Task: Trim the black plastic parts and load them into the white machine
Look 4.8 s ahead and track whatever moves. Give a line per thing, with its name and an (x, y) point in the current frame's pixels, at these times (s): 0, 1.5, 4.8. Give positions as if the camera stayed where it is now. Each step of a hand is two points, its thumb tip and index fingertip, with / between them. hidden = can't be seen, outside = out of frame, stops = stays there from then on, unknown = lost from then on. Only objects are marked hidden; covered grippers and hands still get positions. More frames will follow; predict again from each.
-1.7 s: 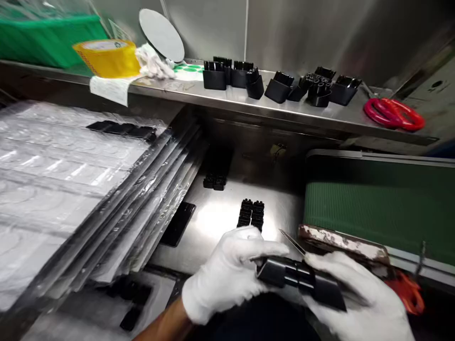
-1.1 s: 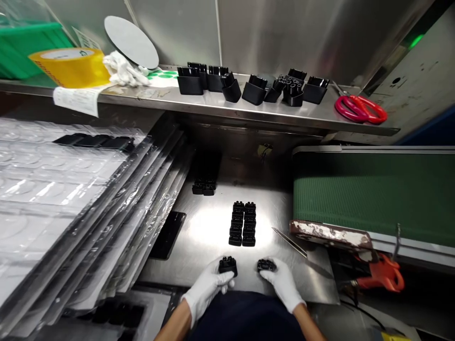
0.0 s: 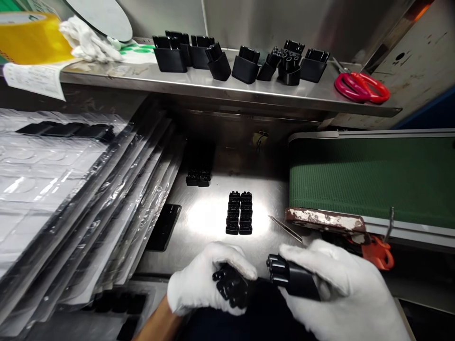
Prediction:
thin metal trimming tool: (287, 229) (260, 279) hidden
left hand: (242, 320)/(254, 278) (249, 336)/(251, 277) unknown
right hand: (284, 277)/(281, 271) (263, 293)/(255, 262) unknown

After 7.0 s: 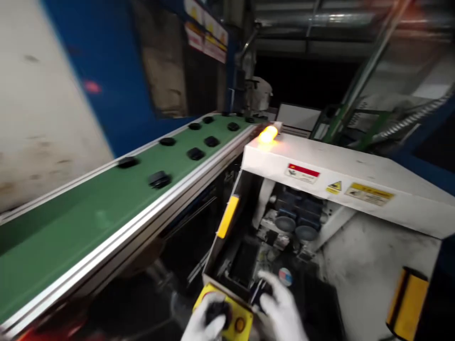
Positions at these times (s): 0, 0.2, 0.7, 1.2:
black plastic part: (217, 313) (283, 228) (285, 228) hidden
black plastic part: (261, 292) (312, 241) (305, 230) hidden
left hand: (223, 311)/(219, 299) (290, 235)/(285, 228) (293, 235)/(288, 226) (291, 235)/(287, 235)
right hand: (259, 292)/(259, 272) (312, 243)/(310, 234) (299, 228)/(295, 221) (270, 219)/(273, 229)

